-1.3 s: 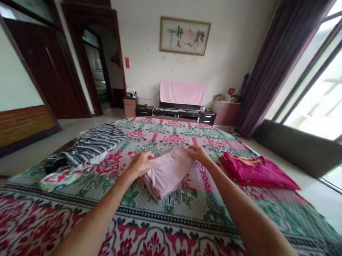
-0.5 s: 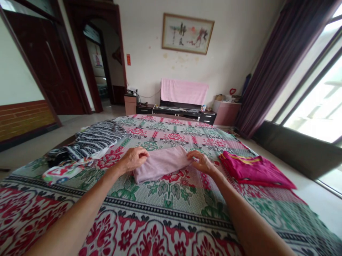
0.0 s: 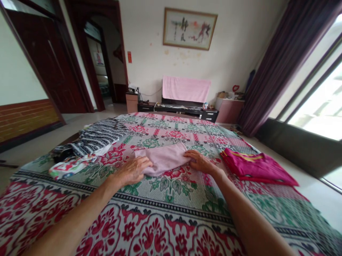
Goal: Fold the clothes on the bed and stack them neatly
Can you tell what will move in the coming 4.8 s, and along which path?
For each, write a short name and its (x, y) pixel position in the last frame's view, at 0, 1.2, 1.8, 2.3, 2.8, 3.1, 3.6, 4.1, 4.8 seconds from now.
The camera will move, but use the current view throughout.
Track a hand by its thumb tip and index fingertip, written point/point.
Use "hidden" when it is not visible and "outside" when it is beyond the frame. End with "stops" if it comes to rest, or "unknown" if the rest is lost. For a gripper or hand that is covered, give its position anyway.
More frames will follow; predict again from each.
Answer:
light pink shirt: (162, 159) (167, 170) (166, 170) (175, 162) (237, 158) (265, 161) (250, 162) stops
left hand: (140, 173)/(153, 169) (144, 158)/(143, 159) (143, 156)/(142, 160) unknown
right hand: (192, 163)/(183, 157) (193, 160)/(192, 162) (192, 161)/(191, 163) (204, 150)/(204, 155) (258, 148)/(254, 151) (282, 151)/(282, 151) (269, 149)/(264, 145) (181, 156)/(177, 157) (172, 152)/(169, 153)

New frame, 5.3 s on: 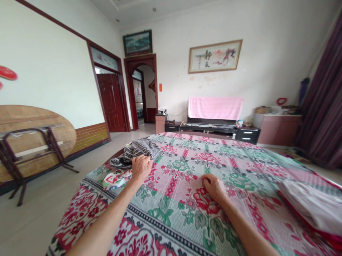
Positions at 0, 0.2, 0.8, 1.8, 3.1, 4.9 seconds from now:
black and white striped sweater: (139, 151) (144, 158) (161, 171) (197, 183) (191, 174) (192, 169)
left hand: (151, 160)/(151, 162) (172, 173)/(173, 176) (144, 164)/(143, 158) (183, 186)/(185, 190) (155, 160)/(158, 159) (167, 170)/(169, 169)
right hand: (206, 179)/(201, 179) (205, 179)/(200, 179) (190, 187)/(187, 180) (239, 172)/(237, 165) (217, 190)/(209, 189) (243, 158)/(241, 164)

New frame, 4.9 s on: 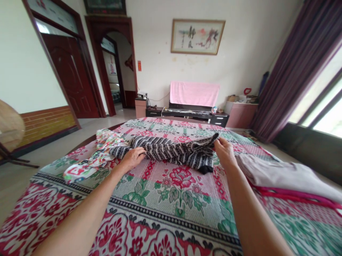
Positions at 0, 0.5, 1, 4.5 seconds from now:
black and white striped sweater: (168, 151) (169, 152) (159, 158) (161, 161)
left hand: (144, 154)/(147, 154) (134, 142)/(135, 136) (162, 161)/(164, 162) (162, 162)/(157, 166)
right hand: (214, 138)/(211, 143) (200, 137)/(199, 142) (179, 154)/(174, 151) (172, 157)/(167, 151)

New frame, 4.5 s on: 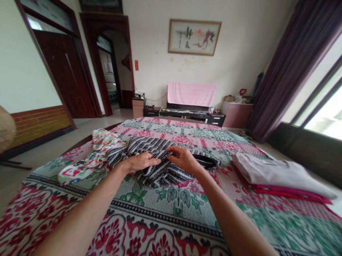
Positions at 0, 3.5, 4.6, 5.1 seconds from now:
black and white striped sweater: (159, 161) (170, 155) (168, 144) (172, 122)
right hand: (170, 157)/(165, 151) (211, 148)/(208, 145) (216, 140)/(215, 143) (256, 81)/(256, 81)

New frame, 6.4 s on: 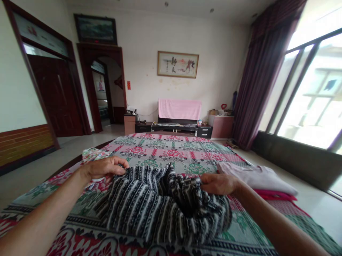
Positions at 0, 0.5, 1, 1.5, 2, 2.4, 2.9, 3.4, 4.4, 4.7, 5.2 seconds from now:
black and white striped sweater: (160, 205) (160, 125) (159, 158) (157, 163) (158, 161) (158, 166) (156, 169) (157, 175) (158, 175) (157, 174) (155, 172)
left hand: (126, 174)/(128, 174) (122, 115)/(123, 113) (120, 163)/(121, 160) (119, 175)/(123, 174) (111, 171)/(114, 171) (109, 170)/(111, 172) (104, 169)/(103, 173) (115, 168)/(115, 172) (129, 176)/(128, 174) stops
right hand: (197, 191)/(201, 202) (204, 116)/(201, 113) (202, 166)/(199, 169) (199, 176)/(192, 172) (203, 174)/(199, 178) (200, 184)/(200, 188) (199, 197)/(202, 196) (188, 198)/(190, 205) (198, 161)/(199, 165) (199, 162)/(202, 168) (204, 172)/(210, 171)

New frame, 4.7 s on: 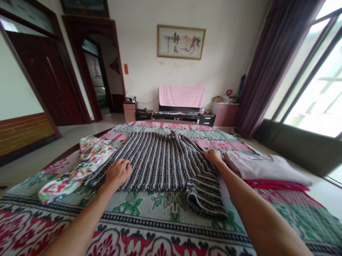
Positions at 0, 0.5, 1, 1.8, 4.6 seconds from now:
left hand: (129, 166)/(129, 163) (129, 165)/(129, 162) (129, 166)/(129, 162) (129, 165)/(129, 163) (122, 146)/(122, 149)
right hand: (204, 151)/(206, 157) (210, 161)/(215, 160) (212, 170)/(217, 167) (182, 186)/(180, 173) (183, 183)/(180, 173)

